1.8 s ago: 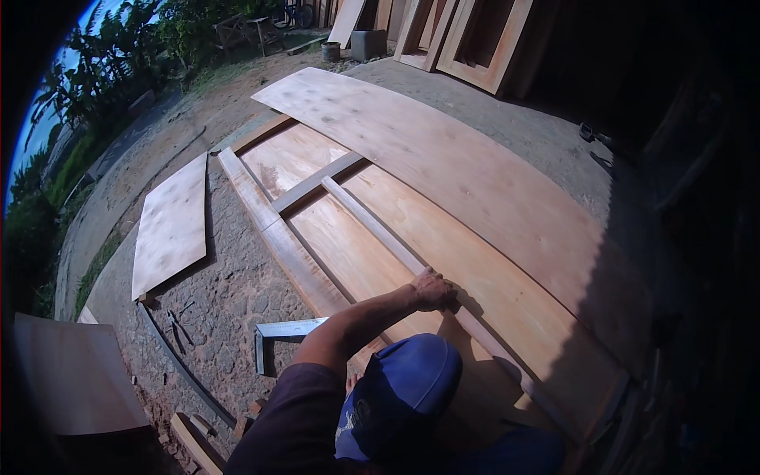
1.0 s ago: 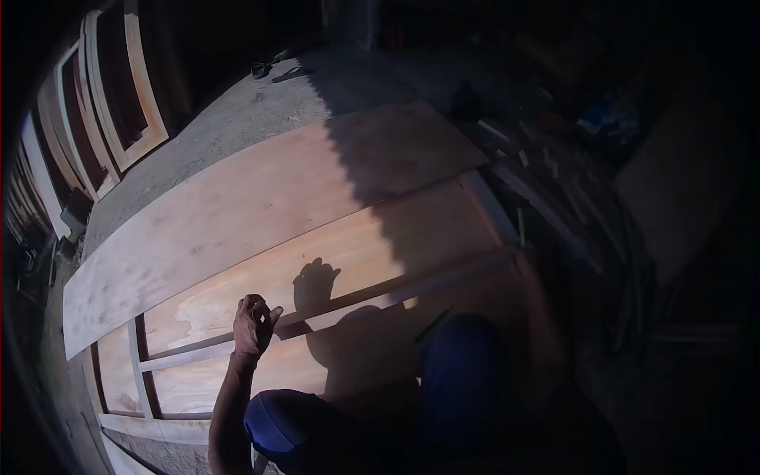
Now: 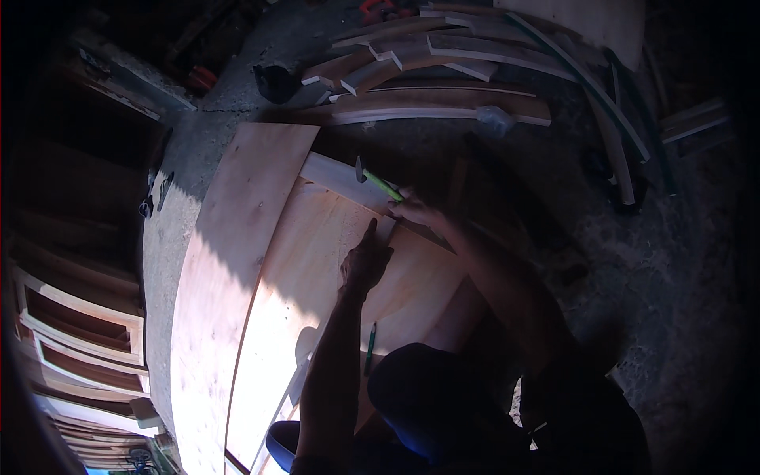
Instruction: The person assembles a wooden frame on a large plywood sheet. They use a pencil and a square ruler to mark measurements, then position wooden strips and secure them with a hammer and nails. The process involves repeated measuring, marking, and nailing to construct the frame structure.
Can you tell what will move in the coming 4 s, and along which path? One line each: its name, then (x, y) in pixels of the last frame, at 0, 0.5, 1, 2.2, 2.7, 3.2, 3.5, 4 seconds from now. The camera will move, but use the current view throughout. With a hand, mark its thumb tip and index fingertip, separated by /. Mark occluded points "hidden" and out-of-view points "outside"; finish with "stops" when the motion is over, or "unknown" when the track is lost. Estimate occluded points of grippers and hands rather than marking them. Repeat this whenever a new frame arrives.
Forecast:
green-handled hammer: (384, 186) (419, 182) (429, 218) (414, 201) (417, 204) (414, 192) (403, 229) (394, 204)
long narrow wooden strip: (328, 331) (331, 330) (372, 243) (377, 241) (377, 241) (377, 242) (377, 248) (379, 241)
left hand: (391, 251)/(371, 221) (386, 256)/(366, 227) (384, 259)/(363, 233) (387, 257)/(370, 244) (387, 258)/(371, 250) stops
right hand: (390, 206)/(394, 208) (418, 200)/(417, 200) (442, 240)/(443, 214) (439, 228)/(428, 197) (437, 213)/(425, 192) (441, 221)/(425, 191) (446, 257)/(421, 228) (441, 234)/(414, 199)

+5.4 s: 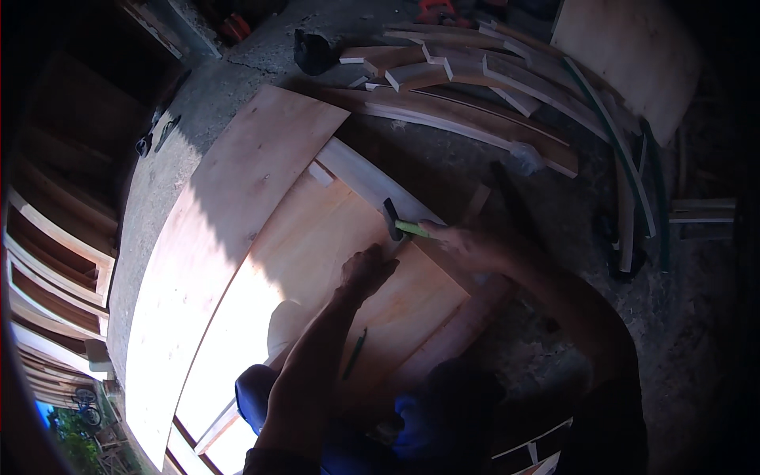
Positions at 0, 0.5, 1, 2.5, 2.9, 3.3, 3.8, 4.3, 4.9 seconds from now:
green-handled hammer: (414, 229) (422, 171) (426, 243) (429, 241) (428, 237) (424, 242) (405, 232) (390, 220) (388, 220)
long narrow wooden strip: (286, 354) (310, 331) (313, 332) (321, 330) (316, 332) (320, 331) stops
left hand: (396, 259)/(379, 255) (398, 263)/(381, 257) (400, 262)/(382, 257) (402, 259)/(386, 254) (400, 259)/(380, 236) (394, 271)/(371, 264) (389, 274)/(372, 268) stops
right hand: (442, 238)/(421, 213) (452, 220)/(444, 180) (455, 262)/(440, 231) (456, 265)/(444, 234) (457, 270)/(441, 236) (454, 260)/(443, 229) (441, 254)/(425, 230) (384, 189)/(380, 188) (399, 193)/(402, 186)

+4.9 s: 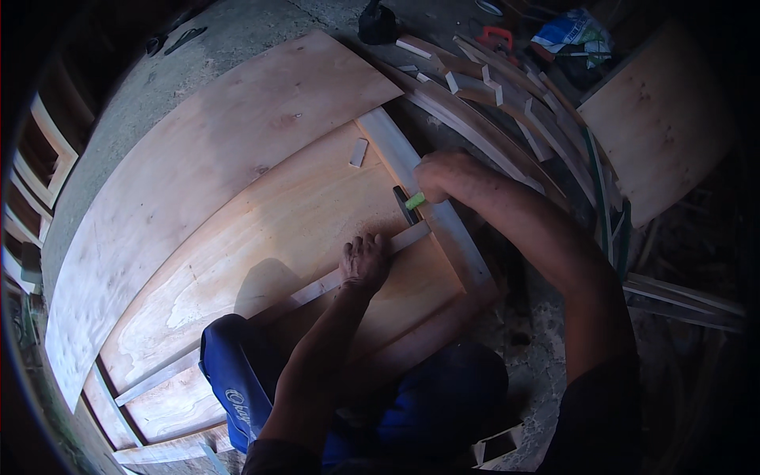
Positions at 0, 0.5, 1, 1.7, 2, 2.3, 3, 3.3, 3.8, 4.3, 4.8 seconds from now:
green-handled hammer: (417, 201) (414, 194) (340, 186) (163, 352) (167, 359) (164, 370) (156, 377) (155, 377) (149, 374) (145, 363) (127, 427)
long narrow wooden strip: (297, 298) (263, 315) (215, 338) (178, 356) (178, 360) (175, 367) (171, 375) (168, 375) (165, 372) (168, 365) (156, 378)
left hand: (388, 256)/(378, 245) (395, 254)/(380, 241) (196, 302)/(187, 295) (147, 424)/(137, 428) (131, 416)/(125, 416) (132, 418)/(126, 420) (137, 421)/(135, 417) (138, 419)/(137, 416) (141, 414)/(133, 409) (101, 416)/(99, 407) (113, 389)/(113, 382)
right hand: (439, 180)/(439, 176) (438, 188)/(434, 186) (369, 202)/(380, 197) (174, 361)/(175, 351) (176, 370)/(176, 359) (173, 379)/(167, 369) (166, 391)/(157, 383) (165, 390)/(156, 382) (160, 379)/(156, 375) (159, 371)/(153, 363) (141, 440)/(133, 429)

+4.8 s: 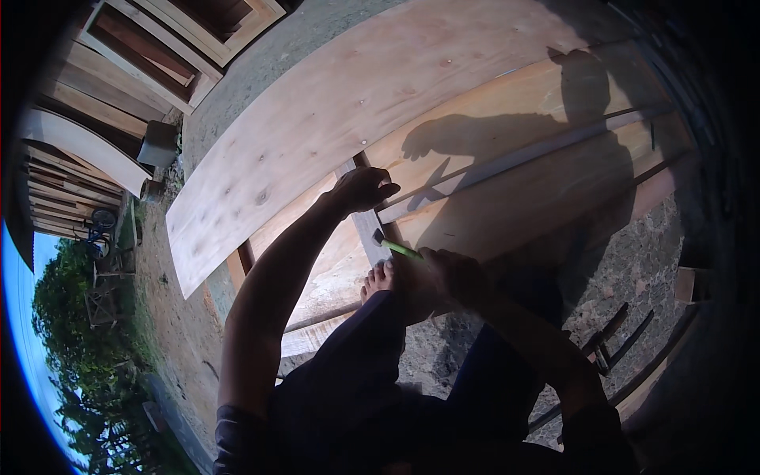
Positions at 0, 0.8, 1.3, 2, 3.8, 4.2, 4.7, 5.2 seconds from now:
green-handled hammer: (404, 251) (378, 261) (396, 259) (386, 250) (389, 238) (475, 236) (487, 232) (494, 226)
long narrow wooden strip: (522, 156) (522, 156) (512, 161) (528, 153) (520, 150) (541, 153) stops
left hand: (395, 189)/(385, 187) (425, 177)/(415, 181) (415, 226)/(409, 197) (438, 210)/(420, 205) (426, 211)/(413, 207) (379, 221)/(373, 198) (298, 288)/(291, 279) (342, 336)/(325, 297)
right hand: (429, 271)/(424, 251) (407, 271)/(387, 244) (430, 280)/(409, 249) (413, 279)/(397, 251) (412, 271)/(407, 241) (464, 263)/(473, 262) (477, 258)/(484, 255) (484, 244)/(493, 242)

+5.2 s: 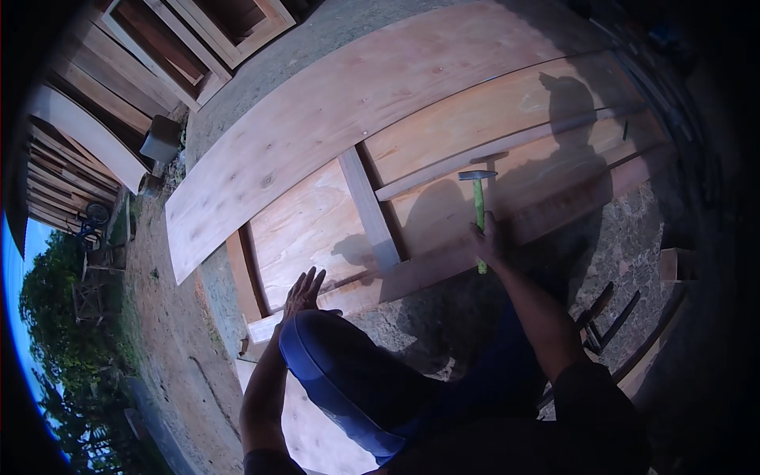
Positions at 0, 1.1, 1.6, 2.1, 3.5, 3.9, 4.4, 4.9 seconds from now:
green-handled hammer: (480, 208) (458, 299) (408, 271) (404, 269) hidden hidden hidden hidden
wooden frame with plywood panels: (445, 142) (452, 135) (450, 118) (447, 120) (425, 129) stops
left hand: (337, 311)/(322, 272) (339, 321)/(330, 263) (331, 325)/(325, 259) (341, 325)/(330, 263) (357, 170)/(363, 156) (349, 167)/(352, 156) (350, 171)/(343, 161) (350, 171)/(351, 166)
right hand: (471, 225)/(479, 223) (460, 304)/(453, 305) (410, 230)/(401, 235) (409, 230)/(391, 231) (393, 230)/(376, 224) (397, 229)/(380, 223) (401, 230)/(385, 226) (405, 232)/(390, 227)

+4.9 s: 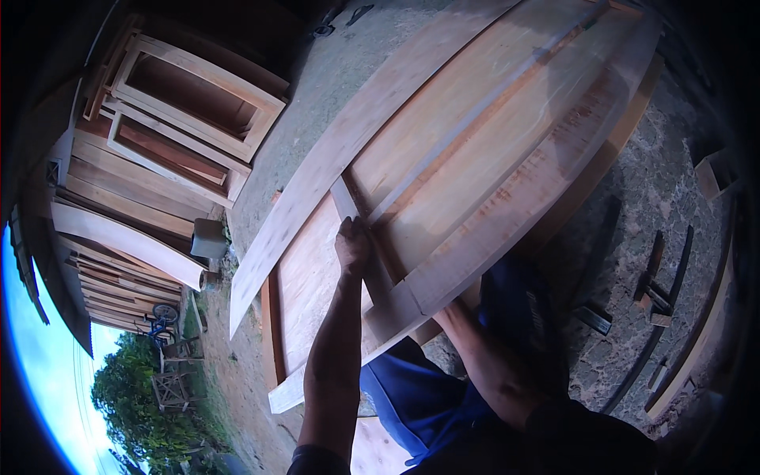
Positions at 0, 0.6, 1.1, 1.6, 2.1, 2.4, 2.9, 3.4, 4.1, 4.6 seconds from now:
green-handled hammer: hidden hidden (461, 337) (462, 249) (399, 172) (395, 191) (393, 190) (389, 187) (394, 180) (398, 189)
wooden frame with plywood panels: (418, 160) (425, 159) (420, 160) (394, 183) (399, 185) (401, 190) (402, 193) (402, 195) (406, 196) (410, 197)
left hand: (358, 225)/(360, 220) (362, 226)/(358, 217) (360, 232)/(352, 223) (449, 324)/(407, 287) (424, 318)/(413, 287) (429, 321)/(416, 291) (432, 322)/(418, 291) (435, 324)/(420, 293) stops
right hand: (429, 262)/(416, 262) (434, 262)/(422, 262) (435, 304)/(431, 307) (495, 257)/(484, 247) (404, 169)/(408, 161) (394, 185)/(409, 173) (385, 175)/(407, 164) (386, 176)/(405, 166) (393, 179)/(415, 169) (397, 180)/(416, 171)

